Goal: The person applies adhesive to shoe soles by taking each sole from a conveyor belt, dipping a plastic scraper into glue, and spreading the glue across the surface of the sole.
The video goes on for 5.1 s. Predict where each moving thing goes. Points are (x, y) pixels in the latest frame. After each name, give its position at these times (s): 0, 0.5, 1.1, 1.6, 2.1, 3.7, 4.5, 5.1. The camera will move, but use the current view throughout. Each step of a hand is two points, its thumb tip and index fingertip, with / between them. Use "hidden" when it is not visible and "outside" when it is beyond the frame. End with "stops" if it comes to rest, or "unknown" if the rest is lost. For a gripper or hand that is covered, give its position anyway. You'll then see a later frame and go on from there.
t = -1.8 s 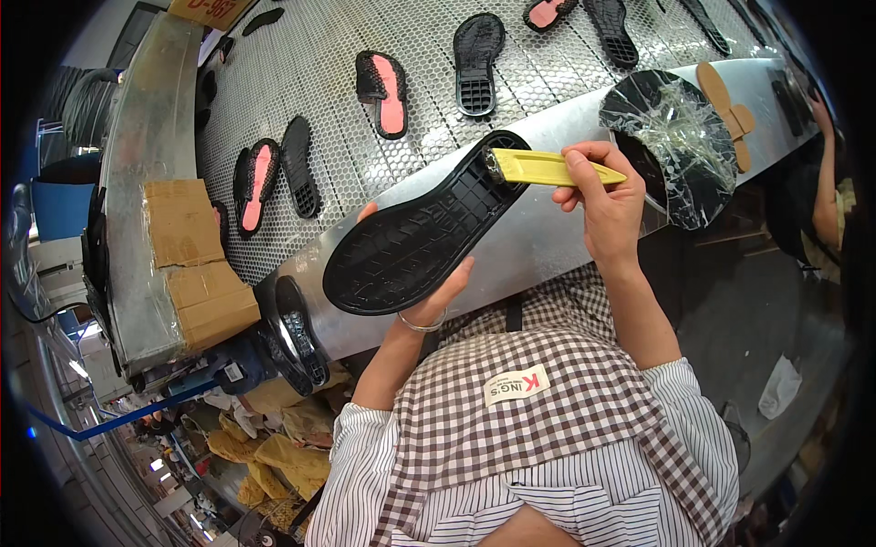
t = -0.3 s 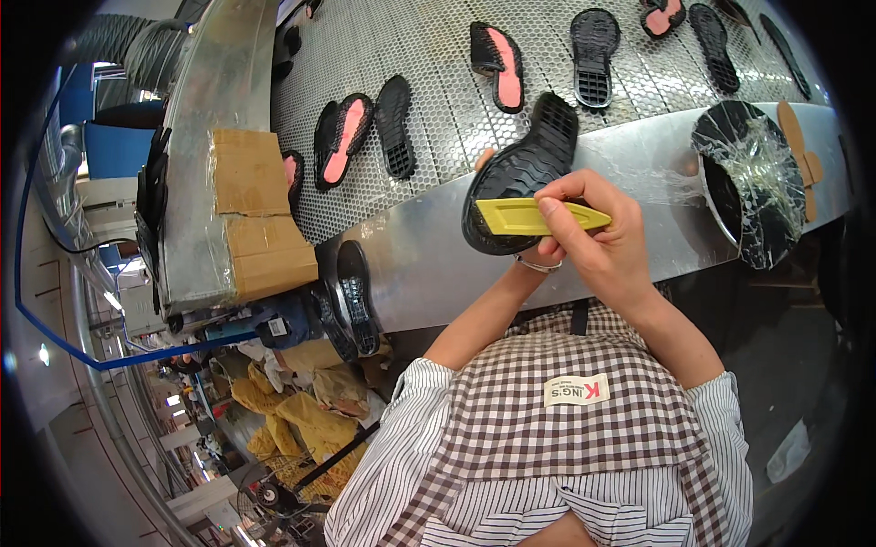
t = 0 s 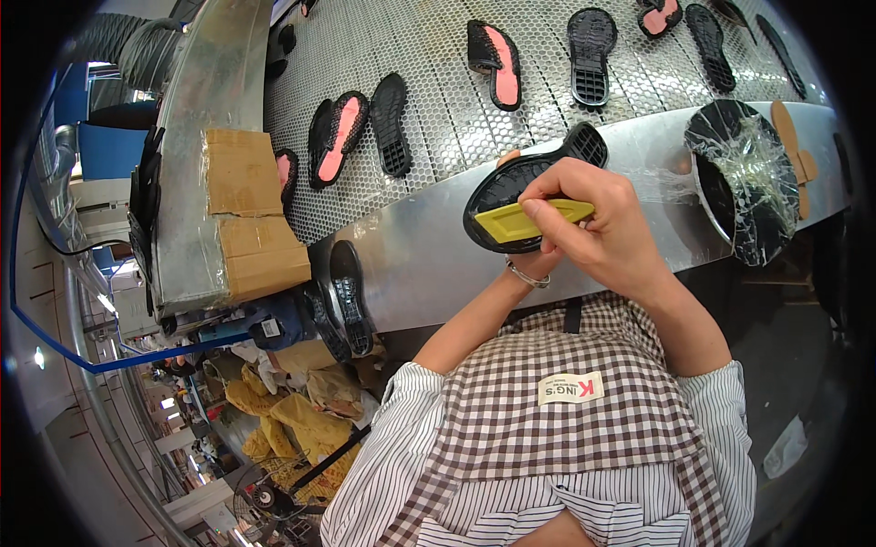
yellow plastic glue scraper: (528, 219) (546, 187) (544, 186) (570, 134) (500, 263) (550, 228) (733, 206) (715, 203)
black shoe sole: (527, 189) (523, 205) (523, 205) (517, 218) (472, 202) (352, 278) (365, 281) (365, 281)
black shoe sole: (391, 123) (391, 123) (391, 123) (391, 123) (391, 123) (391, 123) (456, 106) (507, 159)
left hand: (581, 230)/(577, 207) (576, 226)/(556, 182) (555, 236)/(550, 193) (468, 207)/(537, 208) (440, 187)/(509, 181) (379, 303)/(341, 289) (463, 130)/(437, 112) (412, 172)/(459, 149)
right hand: (535, 200)/(537, 201) (549, 174)/(547, 175) (549, 170)/(545, 168) (572, 136)/(568, 133) (529, 276)/(528, 264) (566, 217)/(563, 217) (744, 203)/(743, 196) (723, 194)/(724, 192)

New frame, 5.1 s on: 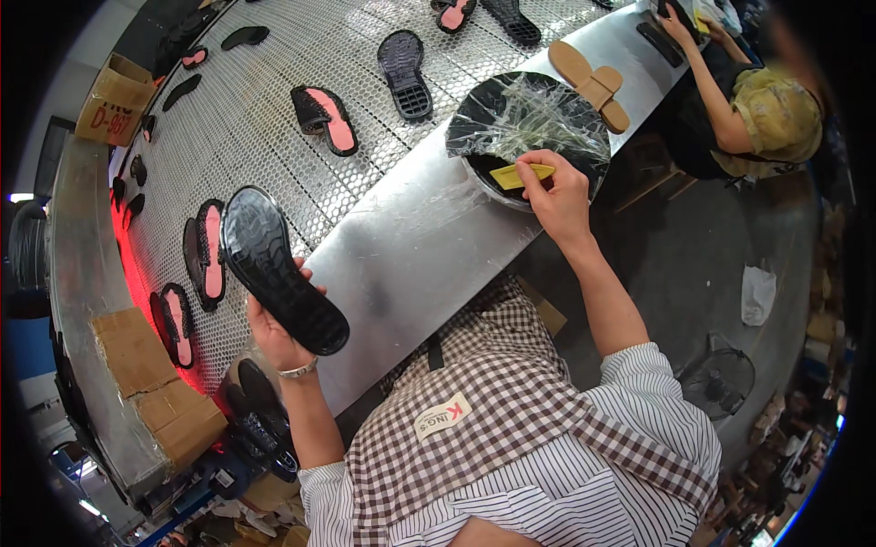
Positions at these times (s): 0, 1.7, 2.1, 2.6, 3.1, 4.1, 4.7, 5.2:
yellow plastic glue scraper: (520, 175) hidden (373, 325) (356, 362) (497, 145) (459, 216) (406, 228) (357, 267)
black shoe sole: (279, 271) (315, 285) (328, 292) (340, 266) (317, 285) (316, 301) (325, 314) (304, 295)
left hand: (249, 297)/(275, 259) (309, 262)/(342, 236) (325, 262)/(357, 241) (336, 275)/(369, 272) (290, 289)/(326, 257) (354, 320)/(321, 289) (382, 328)/(362, 308) (343, 288)/(345, 266)

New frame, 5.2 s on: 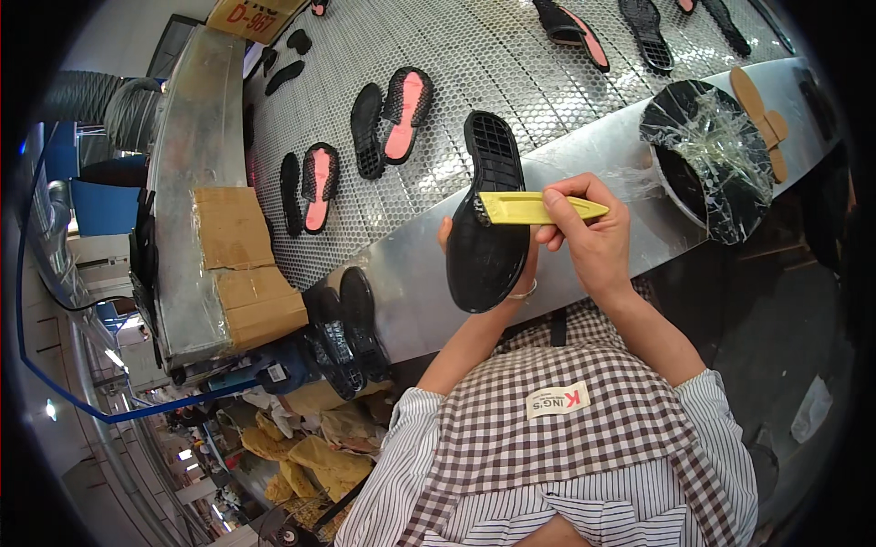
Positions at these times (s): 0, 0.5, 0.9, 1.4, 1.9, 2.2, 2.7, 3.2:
yellow plastic glue scraper: (537, 208) (501, 241) (492, 235) (523, 174) (512, 161) (547, 145) (556, 181) (715, 191)
black shoe sole: (490, 212) (476, 195) (497, 201) (467, 215) (490, 228) (499, 231) (489, 114) (521, 59)
black shoe sole: (367, 130) (367, 130) (367, 130) (367, 130) (367, 130) (367, 130) (367, 130) (387, 100)
left hand: (511, 224)/(517, 204) (494, 208)/(469, 171) (559, 227)/(529, 186) (463, 244)/(491, 187) (430, 234)/(517, 204) (441, 229)/(524, 209) (425, 97)/(474, 86) (393, 129)/(366, 123)
right hand: (553, 193)/(549, 196) (511, 227)/(511, 230) (496, 220)/(499, 219) (534, 155)/(531, 153) (522, 142)/(520, 142) (550, 140)/(549, 139) (572, 198)/(574, 190) (722, 185)/(722, 183)

